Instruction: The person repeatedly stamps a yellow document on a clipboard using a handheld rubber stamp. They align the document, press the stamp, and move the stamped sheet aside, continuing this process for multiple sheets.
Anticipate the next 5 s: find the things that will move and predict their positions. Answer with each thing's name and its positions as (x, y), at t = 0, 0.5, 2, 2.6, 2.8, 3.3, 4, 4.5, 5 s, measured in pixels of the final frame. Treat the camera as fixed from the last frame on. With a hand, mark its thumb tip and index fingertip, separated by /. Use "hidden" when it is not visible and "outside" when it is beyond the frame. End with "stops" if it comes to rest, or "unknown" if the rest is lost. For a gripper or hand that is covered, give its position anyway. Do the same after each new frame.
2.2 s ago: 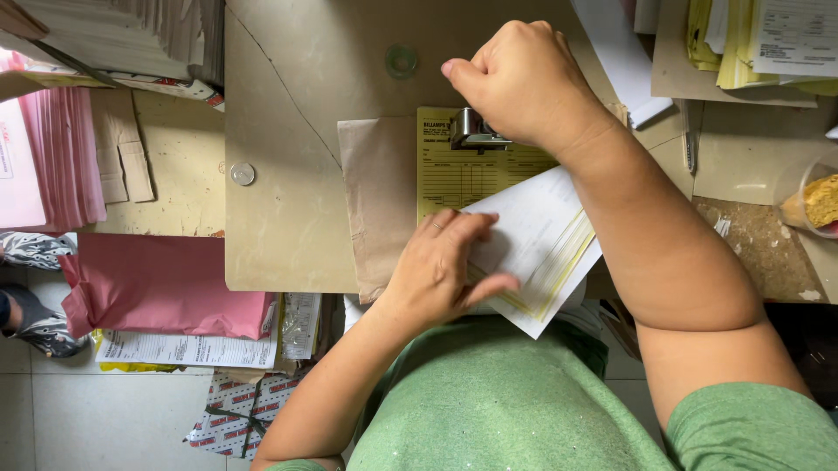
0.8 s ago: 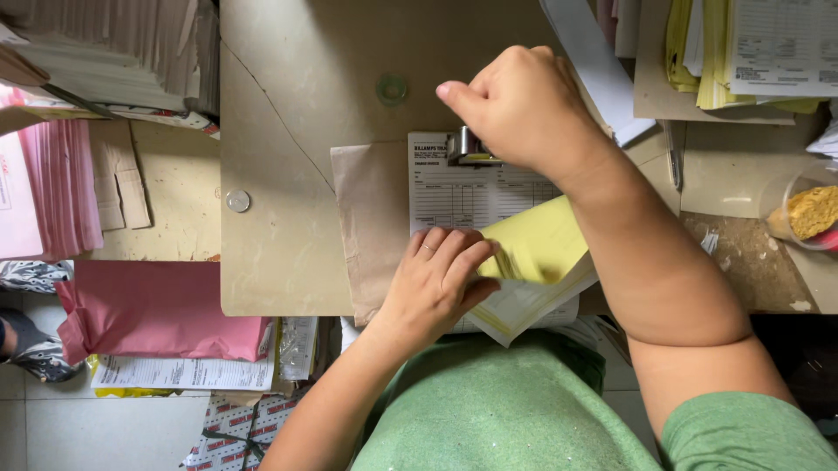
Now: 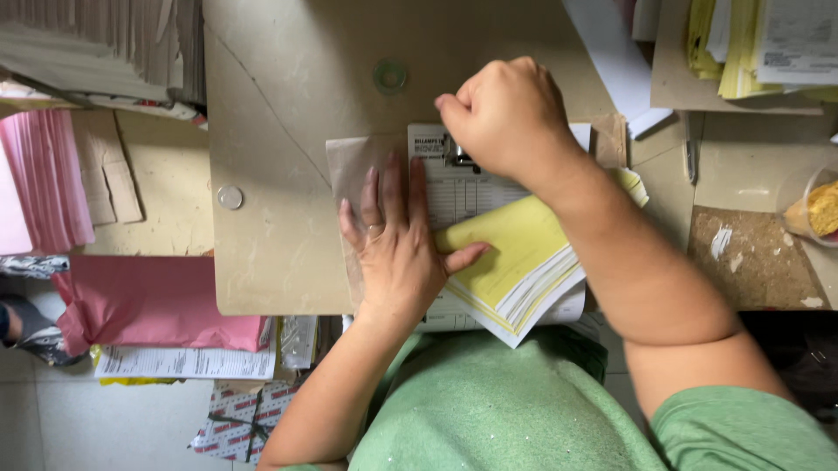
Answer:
metal numbering stamp: (460, 150) (475, 134) (464, 153) (471, 120) (466, 156) stops
left hand: (492, 248)/(414, 163) (484, 254)/(482, 222) (496, 264)/(412, 165) (496, 264)/(498, 229) (516, 346)/(498, 253) (488, 258)/(410, 166) (448, 271)/(468, 203) (494, 276)/(410, 175) (497, 276)/(414, 177)
right hand: (441, 97)/(482, 135) (460, 68)/(537, 96) (441, 92)/(503, 121) (464, 56)/(540, 95) (447, 96)/(507, 119) (438, 89)/(501, 119) (442, 96)/(503, 116) (442, 94)/(502, 118) (449, 94)/(510, 116)

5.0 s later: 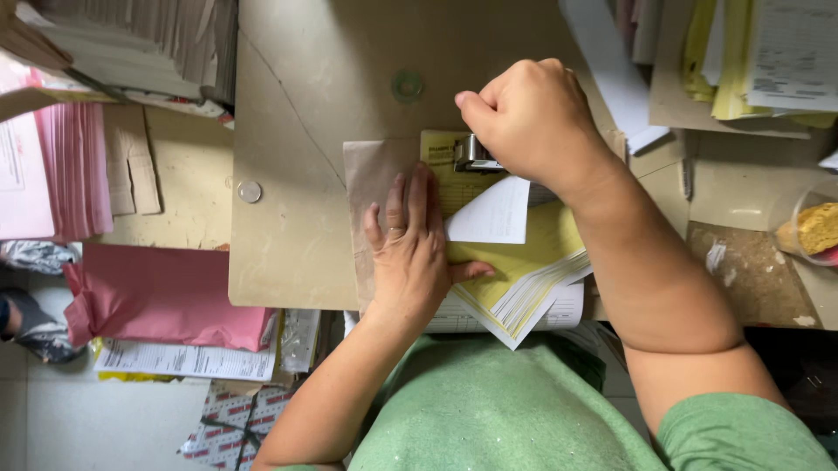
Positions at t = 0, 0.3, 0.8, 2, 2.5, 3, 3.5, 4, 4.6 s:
metal numbering stamp: (475, 154) (488, 135) (472, 154) (475, 153) (474, 152) (470, 149) (480, 131) (473, 154) (483, 138)
left hand: (500, 274)/(426, 174) (473, 270)/(489, 236) (507, 315)/(495, 269) (511, 318)/(490, 224) (488, 252)/(421, 161) (490, 251)/(421, 163) (487, 249)/(445, 180) (441, 237)/(454, 186) (483, 254)/(438, 172)
right hand: (465, 96)/(523, 118) (478, 66)/(551, 103) (453, 92)/(508, 124) (458, 92)/(514, 123) (464, 97)/(522, 118) (463, 92)/(521, 108) (479, 66)/(546, 113) (461, 94)/(516, 118) (478, 68)/(546, 110)

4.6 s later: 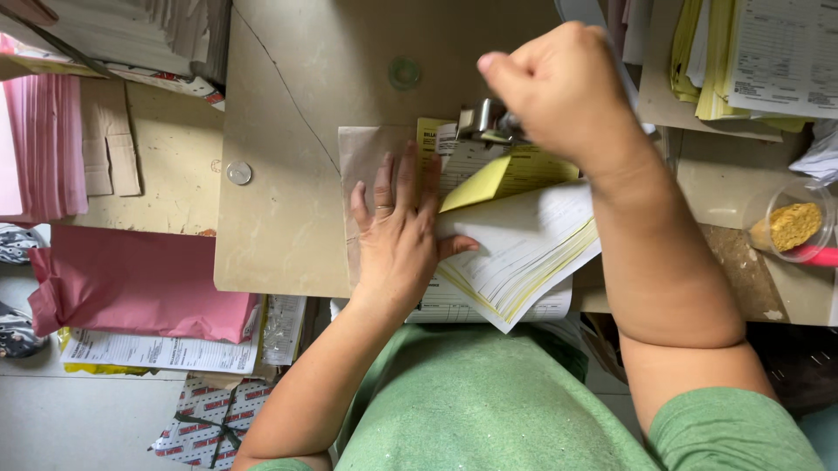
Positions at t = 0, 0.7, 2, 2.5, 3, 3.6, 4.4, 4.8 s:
metal numbering stamp: (487, 124) (478, 141) (505, 102) (476, 141) (477, 143) (480, 140) (503, 112) (479, 143)
left hand: (481, 243)/(438, 160) (476, 260)/(481, 252) (491, 244)/(516, 213) (486, 241)/(489, 211) (486, 235)/(422, 154) (478, 249)/(449, 174) (470, 244)/(483, 185) (425, 230)/(432, 164)
right hand: (485, 55)/(551, 97) (464, 81)/(522, 104) (507, 25)/(569, 84) (459, 82)/(516, 113) (461, 85)/(510, 116) (467, 78)/(524, 106) (506, 34)/(573, 89) (467, 84)/(521, 108)

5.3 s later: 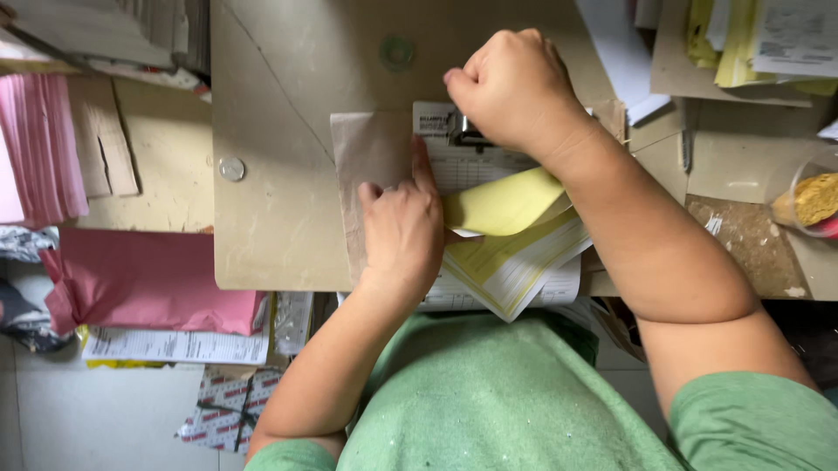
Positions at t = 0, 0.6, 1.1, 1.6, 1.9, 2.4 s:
metal numbering stamp: (467, 130) (491, 98) (469, 125) (470, 127) (467, 127) (480, 120)
left hand: (435, 219)/(411, 141) (477, 241)/(484, 197) (503, 255)/(482, 216) (490, 237)/(413, 133) (495, 232)/(417, 132) (489, 238)/(501, 209)
right hand: (453, 73)/(498, 104) (486, 23)/(554, 69) (452, 64)/(511, 88) (455, 68)/(508, 107) (455, 70)/(506, 96) (459, 54)/(524, 89)

